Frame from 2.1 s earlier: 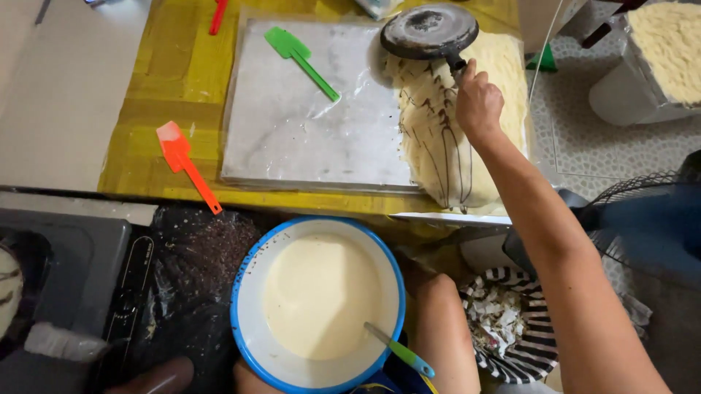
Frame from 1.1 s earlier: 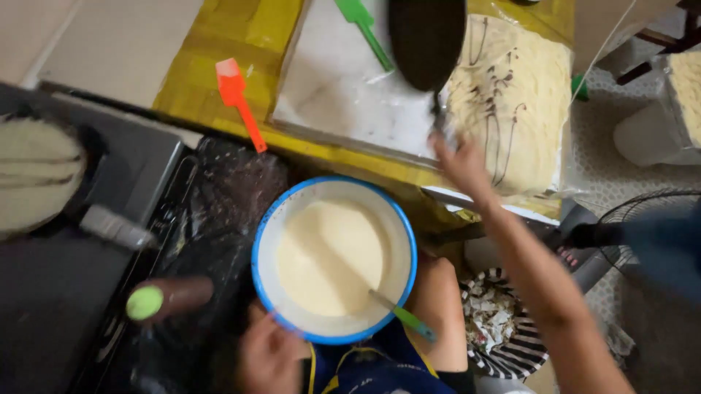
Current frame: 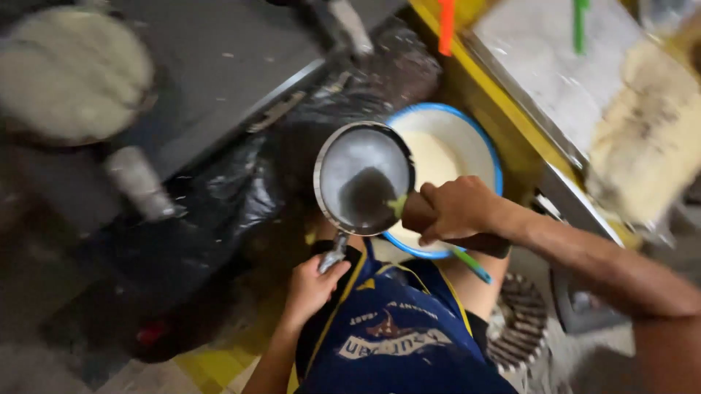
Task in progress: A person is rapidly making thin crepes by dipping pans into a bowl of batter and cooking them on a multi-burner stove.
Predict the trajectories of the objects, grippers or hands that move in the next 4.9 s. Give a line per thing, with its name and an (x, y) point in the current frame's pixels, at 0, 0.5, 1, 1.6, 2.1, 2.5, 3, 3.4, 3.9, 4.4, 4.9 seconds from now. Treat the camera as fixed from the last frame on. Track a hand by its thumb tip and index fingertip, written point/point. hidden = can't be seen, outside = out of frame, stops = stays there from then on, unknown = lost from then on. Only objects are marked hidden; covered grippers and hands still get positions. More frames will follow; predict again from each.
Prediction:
small crepe pan with wrapped handle: (365, 180) (440, 202) (292, 140) (391, 173) (450, 200) (416, 184) (424, 179) (432, 171) (422, 147) (450, 130) (472, 196)
chocolate squeeze bottle with green cap: (433, 217) (509, 215) (421, 119) (343, 105) stops
ladle with green handle: (460, 256) (460, 256) (460, 256) (460, 256) (460, 256) (460, 256) (494, 226) (500, 214) (522, 166) (523, 198) (512, 206)
left hand: (344, 265)/(336, 272) (404, 271)/(387, 280) (306, 258)/(299, 271) (352, 277)/(342, 283) (400, 271)/(390, 277) (377, 256)/(360, 264) (374, 232)/(349, 234) (388, 214)/(373, 223) (387, 200)/(380, 217) (421, 219)/(413, 229) (434, 232)/(411, 243)
right hand: (416, 233)/(428, 193) (498, 243)/(503, 228) (404, 124)/(428, 95) (496, 145)/(497, 150) (530, 326)/(553, 327) (453, 265)/(478, 245) (529, 252)/(526, 251) (548, 263)/(547, 241) (556, 224)/(561, 200) (570, 258)/(567, 235) (538, 263)/(547, 240)

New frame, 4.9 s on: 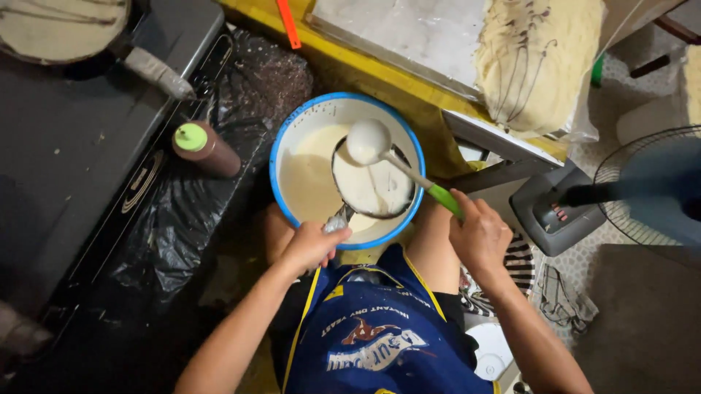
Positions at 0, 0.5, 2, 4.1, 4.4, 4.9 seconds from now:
small crepe pan with wrapped handle: (373, 177) (392, 169) (322, 137) (69, 10) stops
small crepe pan with wrapped handle: (60, 24) (60, 24) (60, 24) outside (164, 120) (125, 207)
chocolate squeeze bottle with green cap: (207, 150) (207, 150) (207, 150) (207, 150) (211, 142) (216, 129)
ladle with green handle: (411, 173) (427, 168) (415, 226) stops
left hand: (351, 228)/(335, 246) (357, 244)/(348, 256) (331, 209)/(329, 233) (337, 220)/(332, 204) (312, 205)/(289, 186) (214, 301)/(212, 317)
right hand: (458, 216)/(457, 191) (481, 219)/(476, 194) (153, 38)/(168, 71) (498, 38)/(516, 14) (315, 189)/(297, 210) (211, 154)/(224, 109)

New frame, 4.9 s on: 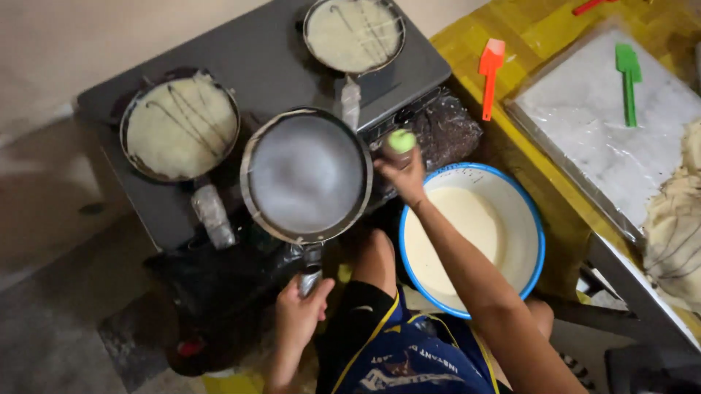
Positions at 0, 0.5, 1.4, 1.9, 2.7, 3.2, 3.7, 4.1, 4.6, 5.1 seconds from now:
small crepe pan with wrapped handle: (307, 175) (477, 262) (283, 171) (395, 198) (559, 239) outside outside (572, 276) (430, 242) (446, 244)
chocolate squeeze bottle with green cap: (399, 152) (522, 260) (432, 179) (412, 176) (381, 173) stops
ladle with green handle: (502, 322) (502, 322) (502, 322) (502, 322) (502, 322) (502, 322) (502, 322) (502, 322) (502, 322) (513, 290)
green silicone spatula: (629, 81) (629, 81) (629, 81) (629, 81) (682, 217) outside outside (699, 346) (598, 139) (598, 139)
left hand: (328, 282)/(319, 294) (438, 330)/(418, 336) (338, 295)/(329, 303) unknown
right hand: (380, 167)/(405, 139) (504, 291)/(521, 259) (414, 189)/(437, 162) (498, 109)/(498, 103) (663, 282)/(670, 267) outside outside (625, 380)/(644, 364) (542, 228)/(567, 214) (544, 323)/(544, 319)

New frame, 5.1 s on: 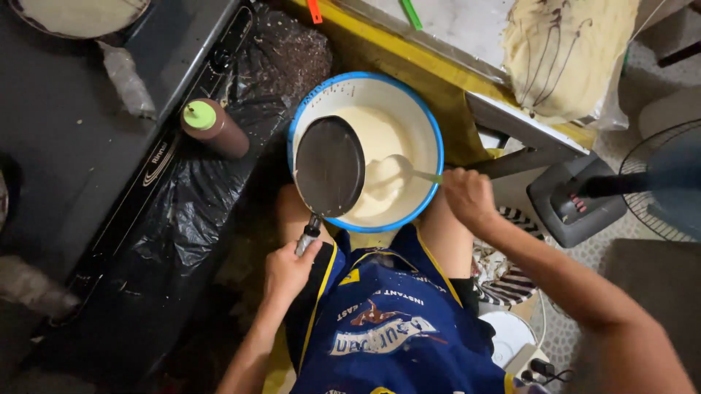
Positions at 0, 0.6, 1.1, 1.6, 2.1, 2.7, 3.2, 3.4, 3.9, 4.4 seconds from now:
small crepe pan with wrapped handle: (329, 166) (354, 146) (331, 131) (355, 109) (400, 152) (411, 156) (377, 153) (371, 149) (350, 164) (270, 212)
ladle with green handle: (418, 174) (423, 159) (411, 125) (412, 155) (424, 150) (436, 143) (452, 146) (433, 176) (416, 202) hidden
left hand: (318, 241)/(305, 256) (328, 201)/(326, 217) (316, 196)/(323, 216) (359, 192)/(359, 206) (369, 218)/(353, 231) (371, 227)/(362, 240) (346, 223)/(329, 226) (322, 225)/(308, 221) (324, 223)/(318, 225) (284, 305)/(236, 251)
right hand: (453, 189)/(452, 186) (480, 191)/(476, 168) (466, 168)/(460, 141) (469, 191)/(458, 169) (469, 197)/(470, 173) (472, 190)/(477, 166) (478, 193)/(481, 172) (465, 202)/(463, 187) (431, 211)/(429, 203) (158, 243)/(164, 233)

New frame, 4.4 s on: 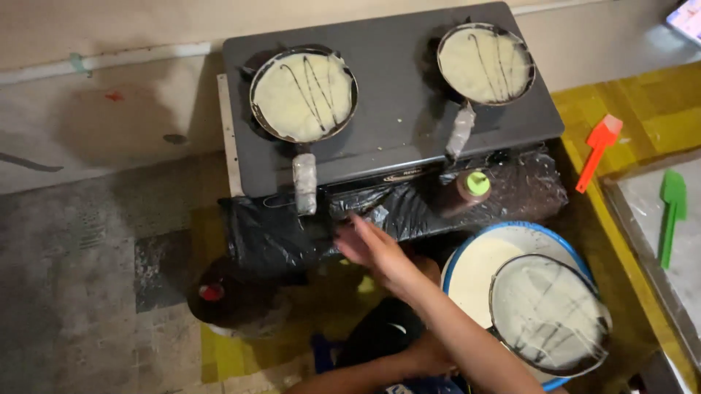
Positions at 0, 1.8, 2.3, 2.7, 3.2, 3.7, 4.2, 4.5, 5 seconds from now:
small crepe pan with wrapped handle: (548, 314) hidden hidden hidden (321, 115) stops
small crepe pan with wrapped handle: (303, 95) outside outside outside (458, 177) (398, 218) (536, 341) (529, 324) (410, 186)
chocolate squeeze bottle with green cap: (464, 193) (464, 193) (464, 193) (464, 193) (490, 207) (518, 223) outside outside (515, 214)
right hand: (369, 223)/(365, 216) outside outside outside (483, 290)/(444, 294) (504, 216)/(539, 199) outside/(582, 374) outside (483, 221)/(521, 207)

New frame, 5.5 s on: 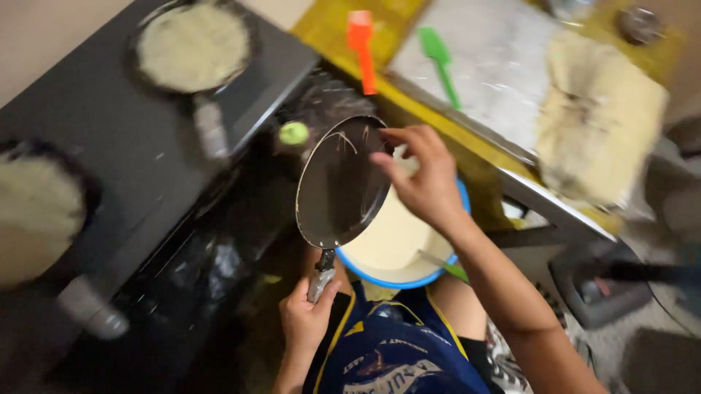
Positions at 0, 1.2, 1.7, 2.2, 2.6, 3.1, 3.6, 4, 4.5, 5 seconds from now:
small crepe pan with wrapped handle: (344, 182) (509, 255) (436, 213) (360, 214) (382, 210) (375, 185) (369, 184) (409, 195) (431, 222) (446, 225)
ladle with green handle: (440, 264) (440, 264) (440, 264) (445, 240) (464, 246) (451, 209) (448, 207) (447, 219) (483, 223) (487, 216)
left hand: (338, 284)/(324, 288) (450, 316)/(438, 320) (398, 292)/(387, 300) (333, 288)/(316, 287) (340, 266)/(324, 263) (353, 237)/(348, 250) (370, 260)/(373, 270) (382, 240)/(380, 255) (395, 282)/(380, 288) (402, 288)/(392, 298)
right hand: (389, 147)/(389, 130) (589, 296)/(584, 294) (526, 304)/(532, 282) (465, 252)/(467, 253) (514, 266)/(511, 253) (506, 251)/(494, 228) (508, 248)/(496, 225) (501, 264)/(490, 240) (513, 273)/(516, 250) (519, 268)/(522, 244)

